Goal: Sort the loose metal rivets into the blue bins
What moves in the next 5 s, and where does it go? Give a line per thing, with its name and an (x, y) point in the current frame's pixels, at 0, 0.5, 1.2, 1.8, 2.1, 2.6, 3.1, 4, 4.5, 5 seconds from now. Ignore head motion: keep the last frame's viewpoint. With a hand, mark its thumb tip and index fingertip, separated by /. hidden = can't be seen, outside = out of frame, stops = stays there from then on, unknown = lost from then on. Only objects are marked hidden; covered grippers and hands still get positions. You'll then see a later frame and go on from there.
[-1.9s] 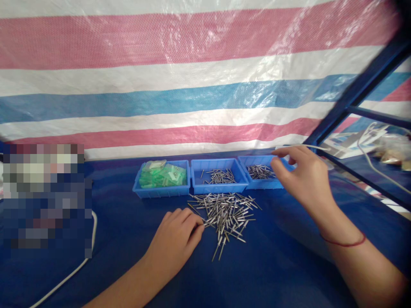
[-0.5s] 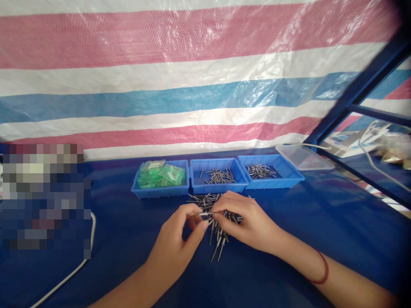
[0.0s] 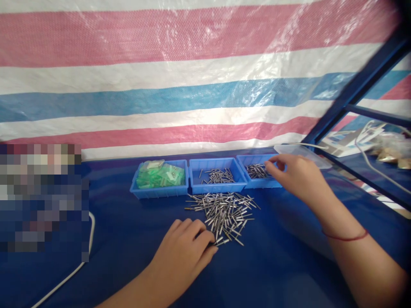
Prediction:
metal rivet: (216, 244) (210, 224) (208, 224) (208, 214) (225, 187) hidden hidden hidden hidden hidden
metal rivet: hidden hidden hidden hidden hidden (205, 223) (209, 221) (207, 217) (252, 166) hidden
metal rivet: hidden (216, 242) (216, 242) (216, 242) (216, 242) (210, 235) (208, 234) (208, 234) (209, 233) (208, 221)
left hand: (213, 248)/(212, 247) (203, 226)/(205, 231) (202, 220)/(203, 220) (199, 219)/(200, 216) (207, 232)/(206, 217) (199, 225)/(202, 229) (197, 220)/(200, 227) (200, 217)/(202, 217) (207, 235)/(211, 227) (202, 223)/(204, 227)
right hand: (269, 164)/(270, 168) (217, 226)/(215, 228) (210, 228)/(212, 238) (217, 216)/(215, 220) (233, 189)/(231, 192) (273, 158)/(271, 158) (210, 225)/(210, 226) (212, 220)/(210, 226) (257, 171)/(256, 174) (252, 173)/(249, 178)

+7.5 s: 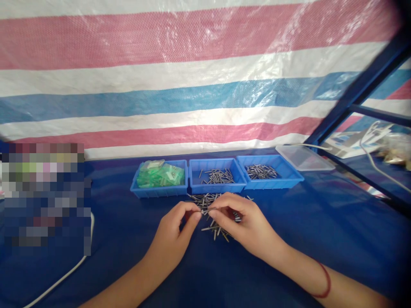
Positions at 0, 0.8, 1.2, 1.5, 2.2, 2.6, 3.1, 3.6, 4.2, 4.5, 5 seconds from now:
metal rivet: (205, 211) (228, 182) hidden hidden hidden hidden hidden hidden hidden hidden hidden
metal rivet: hidden hidden (209, 224) (206, 215) (206, 214) (237, 171) hidden hidden hidden hidden hidden
metal rivet: hidden hidden hidden hidden hidden hidden (211, 223) (206, 213) (210, 213) (207, 213) (259, 164)
left hand: (198, 215)/(200, 216) (209, 235)/(209, 208) (204, 225)/(206, 228) (196, 216)/(201, 217) (202, 219)/(203, 222) (217, 246)/(219, 233) (202, 230)/(212, 226) (198, 218)/(202, 215) (204, 221)/(208, 223) (202, 221)/(205, 215) (209, 232)/(212, 234)
right hand: (212, 213)/(211, 216) (240, 187)/(236, 190) (248, 176)/(244, 179) (216, 220)/(212, 223) (217, 214)/(212, 217) (247, 179)/(243, 180) (237, 186)/(233, 185) (211, 213)/(211, 218) (215, 215)/(214, 219) (216, 215)/(216, 221) (261, 165)/(262, 165)

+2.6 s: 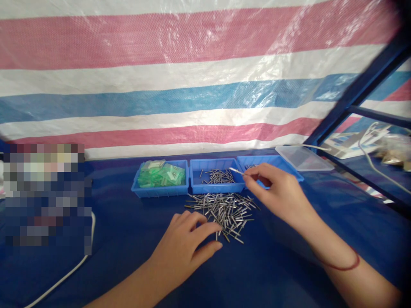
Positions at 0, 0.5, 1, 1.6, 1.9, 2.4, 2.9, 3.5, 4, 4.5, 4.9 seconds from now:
metal rivet: hidden (211, 223) (206, 212) (210, 213) (208, 213) (260, 164) hidden hidden hidden hidden hidden
metal rivet: hidden hidden hidden hidden hidden hidden (206, 219) (208, 213) (207, 217) (209, 212) (248, 170)
left hand: (217, 246)/(220, 233) (202, 229)/(212, 225) (199, 218)/(202, 215) (205, 221)/(209, 223) (203, 221)/(206, 215) (210, 232)/(212, 234) (200, 220)/(201, 223) (199, 215)/(201, 216) (201, 216)/(203, 219) (201, 218)/(203, 219) (196, 216)/(200, 211)
right hand: (247, 179)/(243, 180) (238, 185)/(234, 185) (212, 212)/(212, 217) (216, 214)/(215, 219) (217, 215)/(216, 220) (262, 165)/(262, 165) (221, 210)/(218, 211) (214, 219)/(210, 222) (210, 223)/(206, 226) (216, 215)/(214, 219) (255, 173)/(253, 175)

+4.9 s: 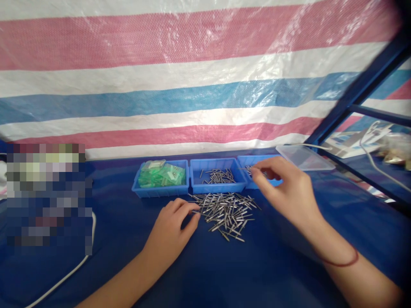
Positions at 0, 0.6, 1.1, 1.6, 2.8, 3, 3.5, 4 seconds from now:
metal rivet: hidden (202, 211) (209, 216) (210, 212) hidden hidden hidden hidden
left hand: (197, 216)/(200, 211) (198, 213)/(200, 215) (203, 218)/(206, 218) (204, 218)/(204, 220) (201, 220)/(203, 224) (199, 215)/(202, 220) stops
right hand: (256, 172)/(254, 174) (225, 202)/(220, 201) (214, 217)/(212, 219) (218, 214)/(213, 215) (225, 214)/(222, 212) (218, 220)/(217, 223) (212, 218)/(212, 225) (214, 216)/(211, 218)

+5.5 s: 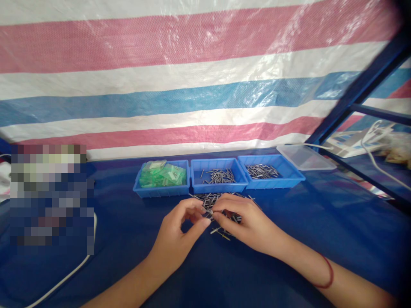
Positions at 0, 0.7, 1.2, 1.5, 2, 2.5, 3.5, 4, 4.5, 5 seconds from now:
metal rivet: (209, 211) (209, 215) (227, 189) hidden hidden hidden hidden hidden hidden hidden
metal rivet: hidden hidden hidden hidden (206, 212) (211, 209) (259, 167) hidden hidden hidden
metal rivet: hidden hidden hidden hidden hidden hidden (223, 237) (211, 219) (210, 218) (210, 215)
left hand: (203, 218)/(203, 207) (203, 216)/(206, 216) (208, 223)/(209, 219) (213, 235)/(213, 229) (202, 215)/(204, 220) (206, 218)/(209, 217) (218, 238)/(218, 238) (208, 221)/(209, 223) (206, 219)/(207, 222) (205, 218)/(206, 220)
right hand: (216, 215)/(214, 223) (214, 219)/(211, 226) (235, 190)/(233, 195) (264, 162)/(263, 163) (223, 209)/(218, 207) (217, 211)/(215, 215) (263, 169)/(264, 169) (215, 225)/(213, 230) (210, 225)/(212, 232) (216, 218)/(213, 222)

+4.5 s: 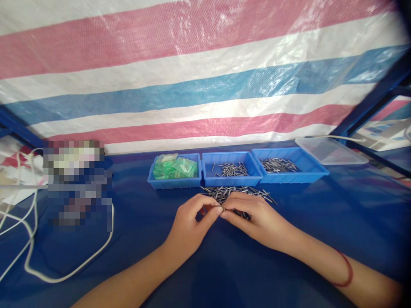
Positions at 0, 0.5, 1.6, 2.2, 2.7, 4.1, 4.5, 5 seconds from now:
pile of metal rivets: (232, 195) (232, 195) (238, 202) (228, 204) stops
metal rivet: hidden hidden hidden hidden hidden (222, 212) (229, 203) (262, 165)
left hand: (218, 210)/(219, 212) (217, 209)/(218, 210) (226, 223)/(218, 193) (217, 216)/(221, 198) (225, 217)/(227, 203) (217, 212)/(219, 215) (216, 213)/(220, 211) (212, 213)/(214, 210)
right hand: (223, 215)/(225, 223) (228, 209)/(226, 213) (258, 231)/(254, 199) (239, 207)/(234, 207) (241, 212)/(239, 214) (228, 218)/(223, 221) (240, 204)/(238, 210) (268, 171)/(264, 168)

